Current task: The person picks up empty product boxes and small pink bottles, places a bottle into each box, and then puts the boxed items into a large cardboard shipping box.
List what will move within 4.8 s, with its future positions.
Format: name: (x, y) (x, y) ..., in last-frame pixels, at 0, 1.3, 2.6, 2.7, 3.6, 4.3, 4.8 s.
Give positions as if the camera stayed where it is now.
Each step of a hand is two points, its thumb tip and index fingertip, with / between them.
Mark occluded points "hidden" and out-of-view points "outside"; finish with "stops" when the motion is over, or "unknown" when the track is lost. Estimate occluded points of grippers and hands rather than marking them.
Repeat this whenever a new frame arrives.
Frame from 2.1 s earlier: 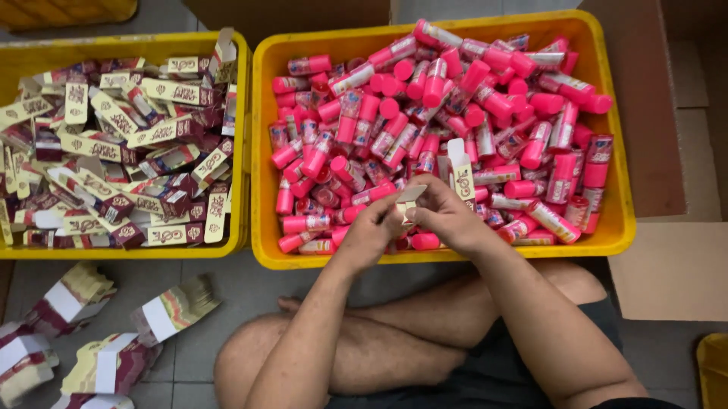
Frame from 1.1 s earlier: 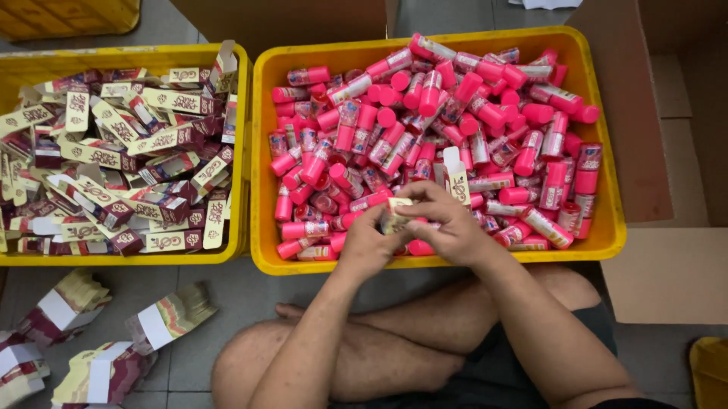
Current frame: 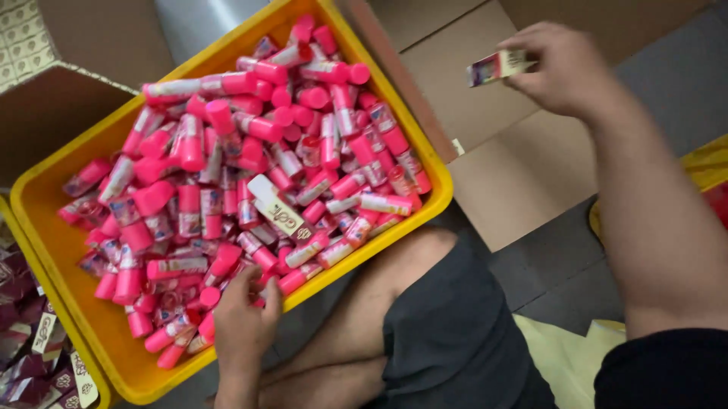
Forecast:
cream and maroon product box: (276, 209) (215, 227) (177, 250) (181, 253) (225, 258) (226, 261) (226, 266)
small pink bottle: hidden hidden (237, 197) (239, 197) (217, 238) (226, 259) hidden
left hand: (272, 285)/(256, 270) (257, 295)/(202, 251) (206, 269)/(173, 258) (205, 269)/(174, 258) (231, 279)/(205, 259) (227, 279)/(197, 256) (224, 277)/(220, 253)
right hand: (517, 82)/(508, 47) (220, 271)/(223, 207) (261, 218)/(265, 195) (263, 216)/(263, 195) (227, 261)/(215, 206) (229, 239)/(213, 227) (220, 269)/(201, 262)

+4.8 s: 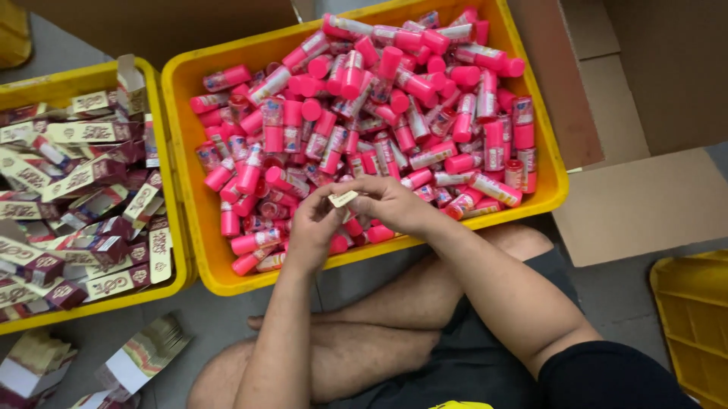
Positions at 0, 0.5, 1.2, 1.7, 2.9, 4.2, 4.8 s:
cream and maroon product box: (345, 203) (348, 206) (348, 196) (373, 194) (560, 168) hidden hidden
cream and maroon product box: hidden hidden hidden hidden hidden (55, 256) (355, 190)
cream and maroon product box: hidden hidden hidden hidden hidden (92, 213) (392, 183)
left hand: (346, 210)/(344, 191) (363, 225)/(347, 191) (360, 216)/(341, 188) (383, 212)/(360, 179) (513, 175)/(518, 158) (89, 260)/(37, 267) (368, 232)/(363, 198)
right hand: (351, 201)/(336, 189) (348, 201)/(340, 188) (346, 208)/(343, 200) (382, 212)/(374, 184) (591, 148)/(576, 130) (115, 193)/(90, 191) (376, 207)/(373, 180)

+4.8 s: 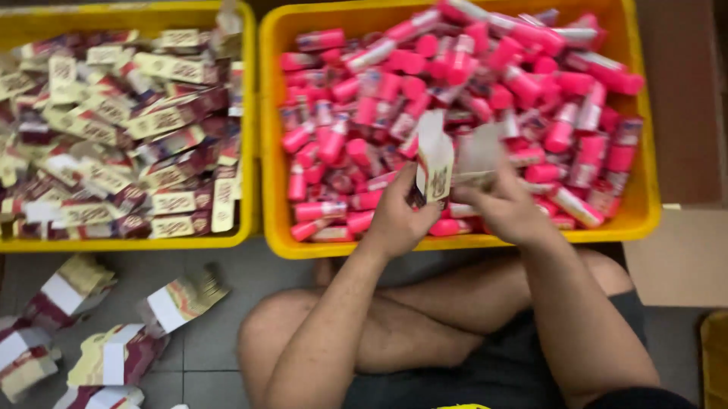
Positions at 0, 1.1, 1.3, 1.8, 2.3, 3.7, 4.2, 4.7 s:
cream and maroon product box: (433, 168) (423, 183) (406, 172) (423, 186) (412, 177) (427, 193) (435, 203) (411, 184)
cream and maroon product box: (475, 168) (440, 163) (421, 152) (444, 165) (429, 155) (450, 173) (460, 187) (441, 188)
small pink bottle: hidden (466, 207) (467, 207) (482, 182) (419, 171) hidden (437, 205) (412, 183)
left hand: (438, 213)/(439, 178) (434, 177)/(427, 154) (425, 175)/(411, 147) (438, 185)/(435, 159) (422, 187)/(412, 151) (435, 194)/(440, 166) (453, 205)/(450, 178) (446, 205)/(434, 176)
right hand: (453, 189)/(456, 162) (475, 216)/(470, 187) (479, 212)/(467, 198) (470, 197)/(475, 168) (500, 147)/(507, 127) (487, 190)/(491, 160) (456, 189)/(443, 173) (440, 191)/(433, 174)

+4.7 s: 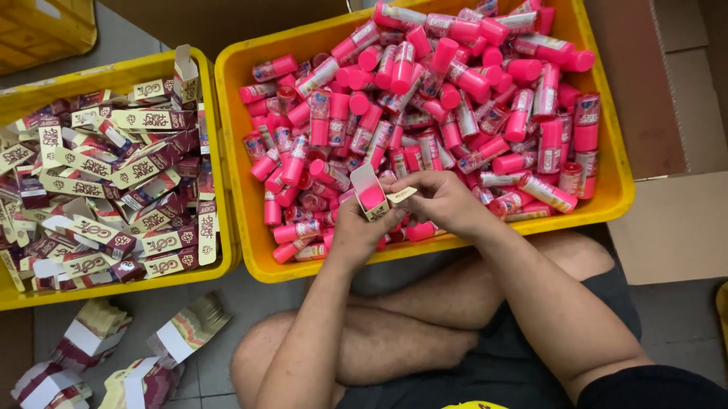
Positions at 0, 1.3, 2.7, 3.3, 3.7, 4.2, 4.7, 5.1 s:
cream and maroon product box: (371, 199) (373, 197) (384, 221) (383, 220) (384, 213) (384, 211) (387, 207) (392, 209)
cream and maroon product box: (402, 199) (401, 191) (413, 217) (409, 218) (413, 215) (416, 211) (426, 207) (443, 213)
left hand: (407, 216)/(394, 188) (405, 216)/(392, 203) (382, 215)/(394, 196) (378, 214)/(394, 202) (396, 219)/(393, 197) (405, 237)/(389, 192) (412, 224)/(396, 190) (415, 223)/(399, 185)
right hand: (402, 202)/(393, 186) (407, 213)/(394, 201) (389, 233)/(381, 213) (381, 233)/(380, 217) (382, 225)/(382, 210) (391, 218)/(392, 206) (400, 211)/(397, 204) (406, 215)/(410, 209)

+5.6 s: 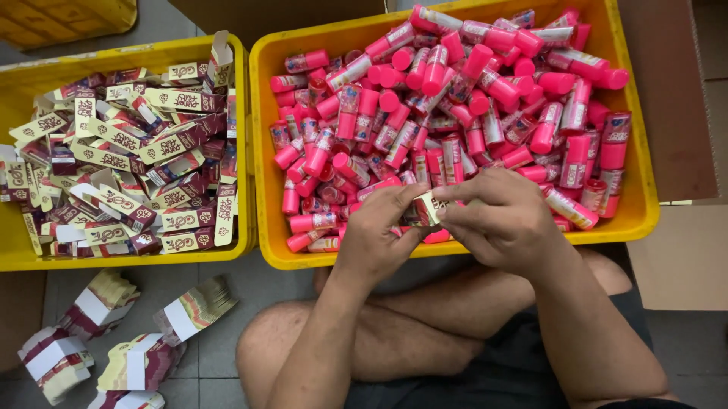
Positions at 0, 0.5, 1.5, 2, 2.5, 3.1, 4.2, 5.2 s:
cream and maroon product box: (425, 209) (409, 197) (500, 238) outside (604, 194) hidden hidden hidden
cream and maroon product box: (458, 217) (450, 222) (523, 213) outside (598, 170) hidden hidden hidden
cream and maroon product box: hidden hidden hidden hidden hidden hidden (112, 183) (429, 203)
cream and maroon product box: hidden hidden hidden hidden hidden hidden (164, 179) (456, 182)
left hand: (431, 227)/(427, 185) (423, 221)/(405, 184) (520, 242)/(503, 196) (675, 240)/(717, 180) (648, 209)/(695, 174) (620, 215)/(651, 171) (129, 182)/(116, 197) (454, 222)/(434, 192)
right hand: (440, 215)/(443, 218) (431, 221)/(413, 206) (486, 263)/(534, 189) outside (584, 168)/(589, 155) (693, 162)/(692, 150) (184, 170)/(179, 162) (463, 210)/(451, 174)

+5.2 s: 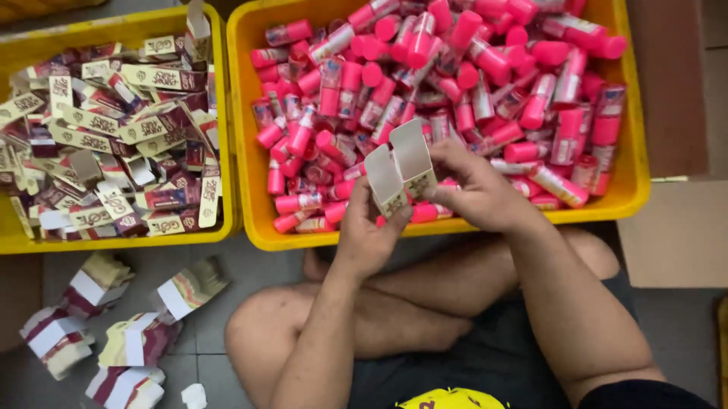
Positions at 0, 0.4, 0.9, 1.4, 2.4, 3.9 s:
cream and maroon product box: (389, 191) (325, 188) (300, 180) (344, 190) (330, 185) (371, 202)
cream and maroon product box: (416, 168) (351, 167) (320, 156) (362, 168) (350, 161) (385, 183)
small pink bottle: hidden hidden (390, 179) (426, 158) (350, 161) hidden
left hand: (415, 211)/(394, 180) (371, 193)/(351, 174) (340, 182)/(317, 168) (369, 190)/(350, 171) (356, 190)/(335, 170) (391, 206)/(379, 178)
right hand: (424, 198)/(411, 160) (399, 187)/(393, 153) (382, 192)/(383, 177) (441, 159)/(458, 161) (389, 191)/(387, 164) (410, 195)/(435, 156)

